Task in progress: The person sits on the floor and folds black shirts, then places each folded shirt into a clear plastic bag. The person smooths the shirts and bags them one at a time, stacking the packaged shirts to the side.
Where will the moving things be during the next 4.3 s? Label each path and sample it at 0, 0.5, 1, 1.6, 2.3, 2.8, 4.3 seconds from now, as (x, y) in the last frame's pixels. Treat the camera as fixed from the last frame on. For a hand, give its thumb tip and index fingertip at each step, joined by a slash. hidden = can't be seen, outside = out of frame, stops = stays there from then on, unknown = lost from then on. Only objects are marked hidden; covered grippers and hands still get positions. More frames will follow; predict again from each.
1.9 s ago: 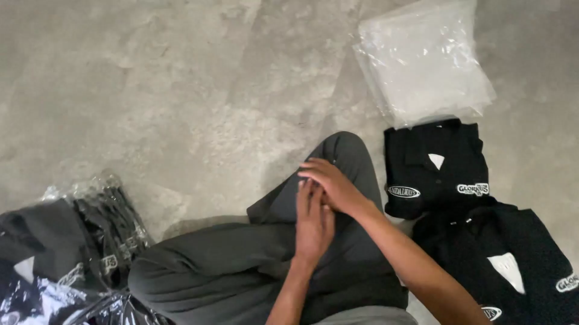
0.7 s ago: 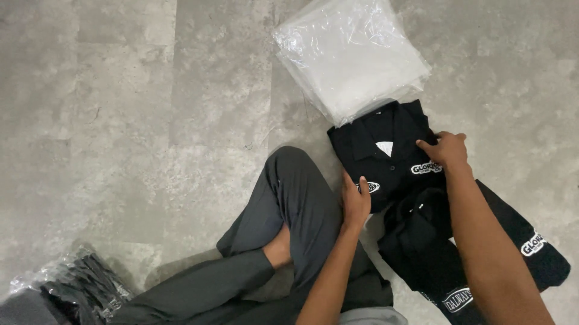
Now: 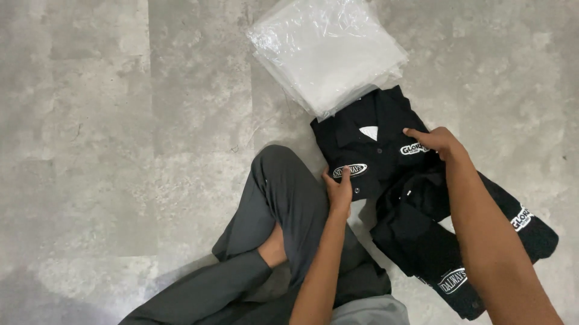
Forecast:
folded black shirt with white logos: (374, 144) (375, 144) (366, 156) (289, 182) (192, 183) (191, 182) (181, 188)
left hand: (350, 166)/(329, 166) (341, 161)/(335, 160) (325, 174)/(323, 162) (245, 212)/(242, 187) (178, 219)/(167, 218) (180, 217)/(168, 220) (321, 129)/(297, 98)
right hand: (404, 132)/(428, 143) (409, 132)/(410, 140) (394, 130)/(397, 142) (328, 160)/(328, 135) (207, 154)/(213, 147) (269, 120)/(279, 125) (286, 77)/(284, 72)

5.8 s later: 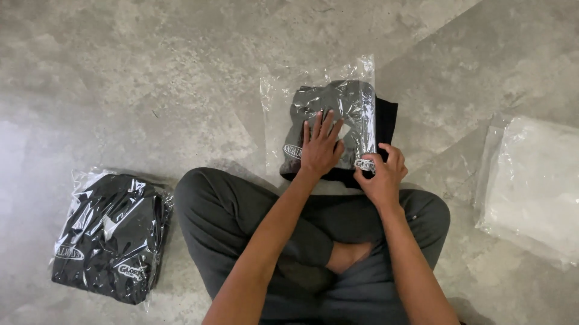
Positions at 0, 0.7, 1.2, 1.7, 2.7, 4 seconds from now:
clear plastic bag: (318, 117) (316, 119) (321, 121) (297, 120) (279, 123) (291, 124)
left hand: (340, 142)/(342, 120) (339, 141)/(340, 120) (340, 141)/(340, 120) (320, 143)/(322, 120) (319, 137)/(321, 114) (324, 120)/(319, 94)
right hand: (359, 168)/(366, 159) (364, 168)/(365, 168) (393, 159)/(391, 161) (342, 150)/(346, 145) (355, 147)/(354, 143) (353, 105)/(361, 98)

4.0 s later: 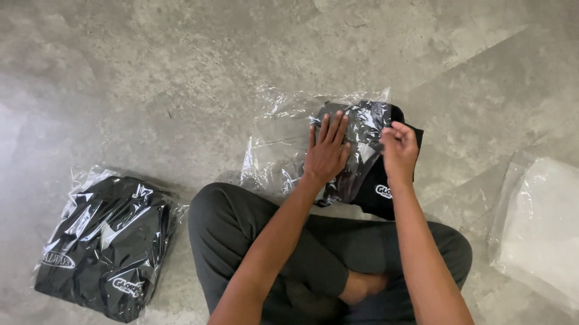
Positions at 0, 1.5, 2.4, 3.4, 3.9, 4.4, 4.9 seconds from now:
folded black shirt with white logos: (365, 158) (366, 160) (402, 129) (408, 136) (396, 139) (389, 143) (390, 142)
clear plastic bag: (317, 144) (296, 142) (273, 133) (273, 123) stops
left hand: (348, 143)/(347, 116) (336, 153)/(330, 129) (313, 143)/(306, 122) (353, 167)/(361, 133) (355, 167)/(373, 144) (348, 164)/(362, 151) (326, 150)/(320, 129)
right hand: (384, 132)/(392, 125) (383, 160)/(395, 160) (432, 143)/(427, 144) (432, 142)/(458, 118) (408, 137)/(416, 111) (354, 162)/(381, 128) (367, 167)/(387, 125)

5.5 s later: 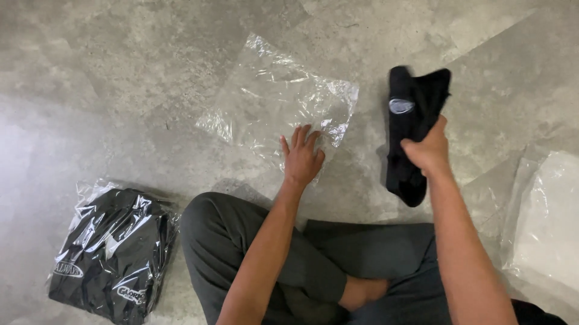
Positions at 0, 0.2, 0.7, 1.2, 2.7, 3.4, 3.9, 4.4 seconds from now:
folded black shirt with white logos: (414, 131) (424, 131) (371, 138) (364, 148) (344, 160) (341, 137) stops
clear plastic bag: (279, 104) (296, 101) (308, 92) (308, 85) (293, 84) (331, 75) (335, 72) (336, 75)
left hand: (318, 152)/(319, 135) (323, 156)/(327, 139) (319, 154)/(322, 136) (315, 142)/(313, 141) (337, 144)/(336, 139) (321, 140)/(321, 126) (313, 141)/(292, 125) (302, 132)/(289, 131)
right hand: (406, 141)/(435, 115) (417, 153)/(424, 134) (364, 152)/(367, 134) (353, 164)/(364, 141) (348, 177)/(341, 154) (340, 137)/(337, 132) (341, 133)/(335, 133) (339, 139)/(338, 136)

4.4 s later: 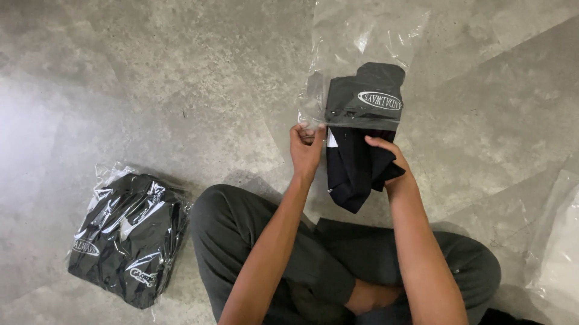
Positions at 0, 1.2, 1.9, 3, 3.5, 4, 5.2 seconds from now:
folded black shirt with white logos: (364, 134) (360, 137) (356, 92) (358, 69) (346, 73) (349, 79) (359, 76)
clear plastic bag: (362, 67) (356, 67) (355, 72) (356, 60) (346, 67) (350, 73) (358, 74)
left hand: (322, 127)/(307, 125) (312, 134)/(311, 136) (307, 141)/(305, 141) (331, 147)/(330, 146) (330, 145)/(331, 146) (330, 146)/(329, 148) (331, 152)/(331, 152)
right hand: (361, 137)/(359, 133) (361, 146)/(364, 134) (349, 104)/(355, 88) (350, 75)/(395, 34) (362, 71)/(375, 45) (359, 101)/(360, 74) (332, 59)/(380, 25)

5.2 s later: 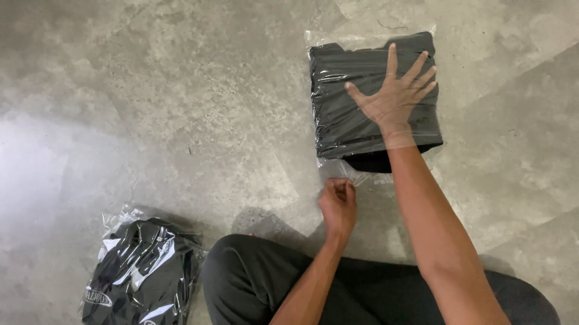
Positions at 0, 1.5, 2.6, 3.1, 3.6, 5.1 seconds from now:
folded black shirt with white logos: (375, 101) (365, 94) (365, 99) (362, 93) (361, 94) (364, 101)
left hand: (348, 184)/(348, 184) (348, 180)/(351, 181) (345, 182)/(348, 186) (321, 175)/(322, 176) (312, 173)/(310, 171) (312, 177)/(318, 175)
right hand: (344, 85)/(396, 44) (349, 73)/(410, 42) (367, 123)/(399, 102) (331, 153)/(347, 109) (361, 160)/(369, 127) (427, 182)/(435, 184)

